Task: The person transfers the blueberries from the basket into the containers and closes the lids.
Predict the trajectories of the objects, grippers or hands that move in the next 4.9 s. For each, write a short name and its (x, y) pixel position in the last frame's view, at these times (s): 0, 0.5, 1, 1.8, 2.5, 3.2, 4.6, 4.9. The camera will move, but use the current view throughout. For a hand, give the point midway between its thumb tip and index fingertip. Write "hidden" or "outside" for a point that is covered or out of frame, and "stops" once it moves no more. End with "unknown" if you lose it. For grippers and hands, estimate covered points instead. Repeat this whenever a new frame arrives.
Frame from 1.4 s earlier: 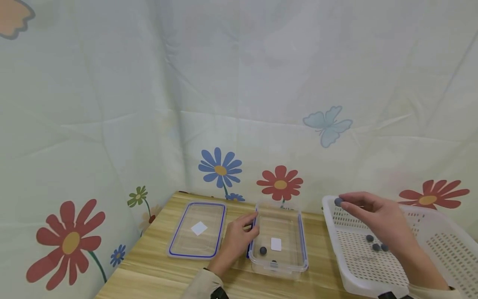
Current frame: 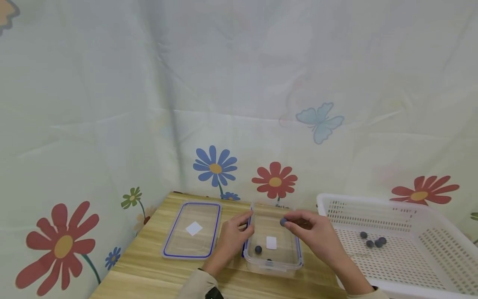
blueberry: (283, 222) (270, 234) (268, 239) (257, 256) stops
right hand: (278, 220) (264, 231) (262, 235) (263, 235) (262, 232) (294, 207) (338, 194) (346, 197)

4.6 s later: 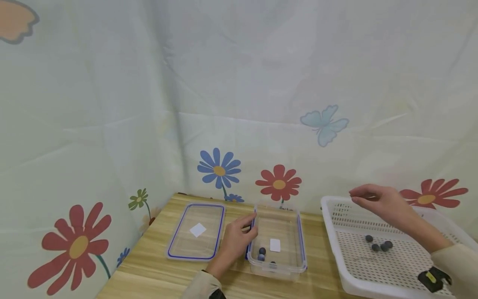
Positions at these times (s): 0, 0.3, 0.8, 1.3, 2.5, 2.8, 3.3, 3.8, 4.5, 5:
blueberry: (388, 244) (388, 244) (388, 244) (388, 244) (388, 243) (386, 241) (384, 226) (378, 211) (369, 192) (355, 195)
right hand: (343, 197) (351, 199) (365, 208) (374, 220) (377, 241) (376, 238) (375, 223) (370, 209) (362, 190) (349, 195)

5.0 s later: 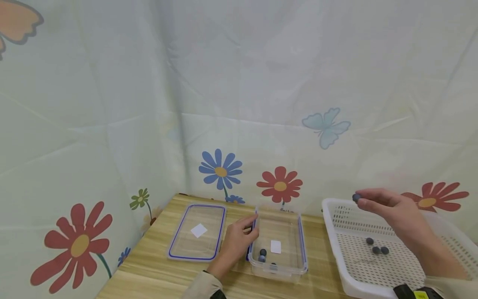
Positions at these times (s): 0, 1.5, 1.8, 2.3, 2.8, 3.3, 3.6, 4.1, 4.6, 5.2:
blueberry: (356, 198) (298, 220) (290, 224) (279, 233) (276, 240) (285, 259) stops
right hand: (349, 197) (294, 217) (285, 220) (274, 228) (271, 235) (271, 236) (271, 237) (270, 234) (283, 221) (317, 194)

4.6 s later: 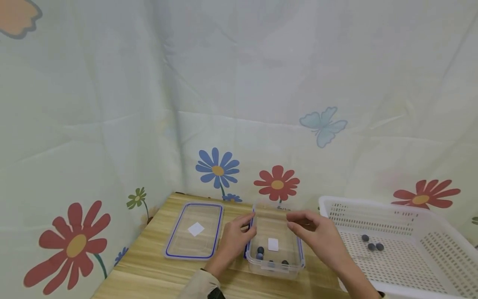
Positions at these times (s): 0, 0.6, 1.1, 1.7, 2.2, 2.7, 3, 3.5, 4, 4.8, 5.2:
blueberry: (379, 247) (379, 247) (379, 247) (379, 247) (379, 247) (379, 247) (379, 247) (379, 247) (381, 245) (378, 239) (373, 222)
right hand: (281, 218) (314, 191) (341, 183) (360, 187) (361, 205) (361, 217) (365, 223) (367, 233) (368, 240) (368, 236) (365, 221)

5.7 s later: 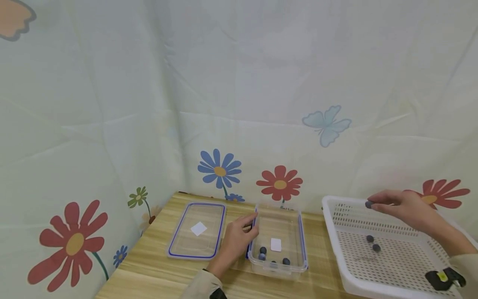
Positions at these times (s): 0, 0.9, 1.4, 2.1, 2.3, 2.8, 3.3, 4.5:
blueberry: (369, 203) (351, 192) (337, 196) (325, 202) (318, 204) (295, 216) (280, 227) (287, 256)
right hand: (362, 203) (347, 192) (333, 195) (319, 202) (313, 204) (290, 215) (275, 225) (267, 235)

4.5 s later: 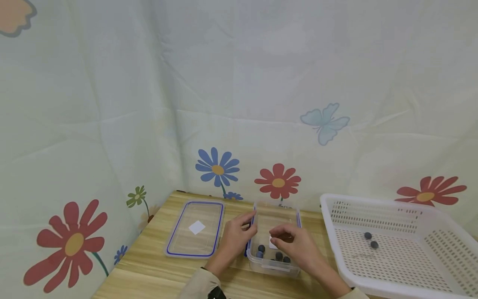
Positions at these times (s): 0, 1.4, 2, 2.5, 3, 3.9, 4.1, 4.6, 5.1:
right hand: (265, 233) (275, 219) (311, 196) (330, 190) (339, 197) (360, 212) (363, 218) (361, 227) (359, 232)

